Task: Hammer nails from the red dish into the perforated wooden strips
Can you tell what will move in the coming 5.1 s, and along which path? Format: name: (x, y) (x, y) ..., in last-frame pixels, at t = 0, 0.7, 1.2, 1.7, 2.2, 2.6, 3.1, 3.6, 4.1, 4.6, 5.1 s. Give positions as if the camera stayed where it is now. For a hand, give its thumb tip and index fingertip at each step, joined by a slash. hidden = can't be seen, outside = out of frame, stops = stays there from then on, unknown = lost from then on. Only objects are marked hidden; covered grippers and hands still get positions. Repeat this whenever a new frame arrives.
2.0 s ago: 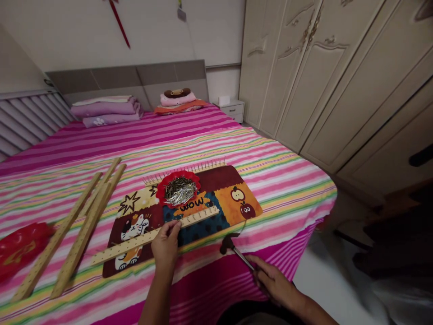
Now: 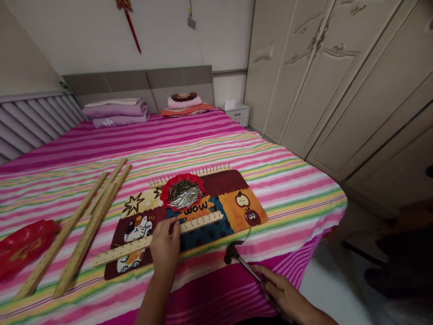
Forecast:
claw hammer: (245, 264) (245, 263) (247, 266) (247, 265) (216, 243) (193, 239) (239, 268) (242, 264) stops
left hand: (176, 221)/(178, 218) (174, 200)/(175, 202) (171, 228)/(169, 228) (176, 229)/(175, 228) (179, 230)/(179, 229) (177, 233)/(179, 230) (169, 219)/(170, 217) (175, 199)/(176, 201) (162, 223)/(161, 217) (169, 231)/(168, 229) (169, 229)/(168, 228)
right hand: (259, 280)/(246, 267) (260, 278)/(248, 265) (260, 279)/(249, 265) (259, 279)/(248, 265) (231, 263)/(218, 245) (206, 252)/(190, 236) (255, 284)/(239, 269) (255, 277)/(243, 267) stops

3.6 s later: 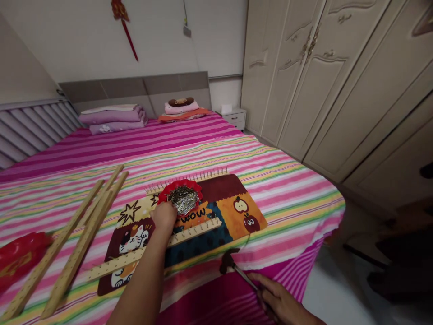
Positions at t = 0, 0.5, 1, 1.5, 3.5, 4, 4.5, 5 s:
claw hammer: (242, 274) (243, 276) (243, 276) (243, 276) (247, 290) (249, 285) (250, 278) (249, 277)
perforated wooden strip: (156, 246) (156, 246) (156, 246) (156, 246) (178, 237) (197, 229) (202, 227) (202, 227)
left hand: (172, 207)/(173, 209) (158, 233)/(157, 227) (166, 241)/(164, 239) (166, 240)/(165, 238) (123, 269)/(123, 267) (134, 256)/(132, 252) (181, 211)/(181, 210) (181, 209)/(181, 213)
right hand: (256, 288)/(244, 277) (256, 289)/(245, 276) (257, 290)/(246, 276) (257, 290)/(245, 277) (261, 310)/(246, 294) (264, 304)/(249, 289) (268, 296)/(253, 280) (266, 295)/(253, 280)

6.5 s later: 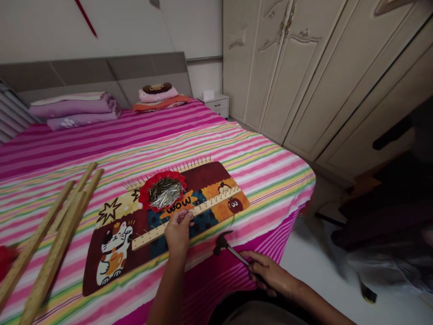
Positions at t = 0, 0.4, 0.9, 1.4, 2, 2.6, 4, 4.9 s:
claw hammer: (236, 254) (236, 254) (234, 254) (209, 214) (231, 249) stops
left hand: (190, 211)/(189, 211) (192, 211)/(193, 212) (193, 211)/(194, 212) (193, 213)/(195, 213) (174, 212)/(177, 209) (168, 199)/(166, 203) (186, 216)/(185, 215) (188, 215)/(188, 215)
right hand: (250, 266)/(238, 253) (251, 267)/(238, 253) (249, 269)/(237, 255) (222, 227)/(208, 211) (246, 263)/(233, 251) (247, 261)/(235, 249) (246, 261)/(236, 248) (244, 264)/(233, 249)

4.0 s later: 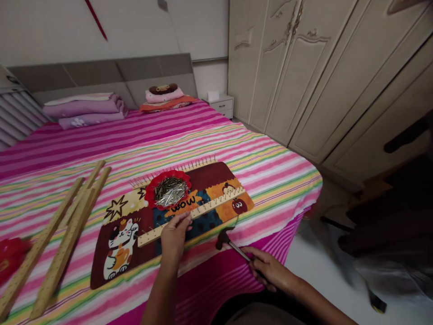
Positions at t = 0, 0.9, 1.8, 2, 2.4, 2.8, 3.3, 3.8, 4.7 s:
claw hammer: (237, 249) (235, 251) (227, 241) (220, 221) (212, 224) (232, 249) stops
left hand: (191, 215)/(189, 213) (192, 214)/(193, 214) (193, 214)/(195, 214) (193, 214)/(195, 214) (192, 216)/(195, 216) (172, 205)/(173, 204) (164, 201)/(168, 202) (174, 207)/(172, 207) (186, 216)/(185, 216)
right hand: (250, 262)/(240, 249) (248, 265)/(237, 249) (241, 254)/(226, 237) (233, 237)/(220, 220) (227, 240)/(214, 223) (246, 260)/(234, 250) (246, 261)/(234, 251) (246, 261)/(234, 249) (248, 264)/(235, 250)

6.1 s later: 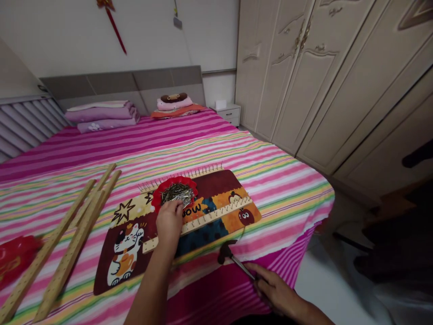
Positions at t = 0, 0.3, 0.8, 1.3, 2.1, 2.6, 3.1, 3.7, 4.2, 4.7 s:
claw hammer: (240, 264) (238, 263) (239, 263) (240, 265) (240, 266) (240, 265) (241, 266) (206, 235) (224, 258) (240, 265)
left hand: (181, 206)/(184, 204) (187, 203)/(191, 203) (182, 195)/(181, 195) (167, 222)/(165, 215) (174, 234)/(171, 231) (185, 225)/(183, 226) (185, 226)/(184, 227) (185, 228)/(188, 227) (186, 229)/(188, 228) (176, 209)/(178, 207)
right hand: (255, 281)/(240, 266) (254, 281)/(241, 266) (254, 280)/(240, 265) (253, 279)/(241, 265) (254, 280)/(241, 265) (254, 281)/(242, 264) (253, 281)/(242, 265) (220, 250)/(206, 232) (239, 271)/(223, 255) (255, 279)/(242, 266)

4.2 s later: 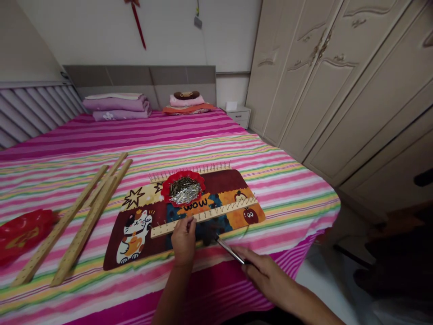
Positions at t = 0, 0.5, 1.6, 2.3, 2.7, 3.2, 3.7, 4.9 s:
claw hammer: (229, 250) (241, 261) (241, 261) (241, 261) (236, 259) (203, 226) (235, 261) (240, 260)
left hand: (193, 220)/(194, 219) (184, 200)/(186, 199) (184, 219)/(181, 215) (186, 217)/(183, 219) (187, 221)/(187, 221) (187, 222)/(188, 223) (184, 221)/(184, 218) (177, 202)/(175, 202)
right hand: (243, 263)/(228, 247) (255, 275)/(242, 262) (254, 275)/(242, 261) (255, 276)/(243, 261) (250, 275)/(237, 257) (216, 239)/(202, 223) (251, 275)/(236, 261) (255, 274)/(242, 262)

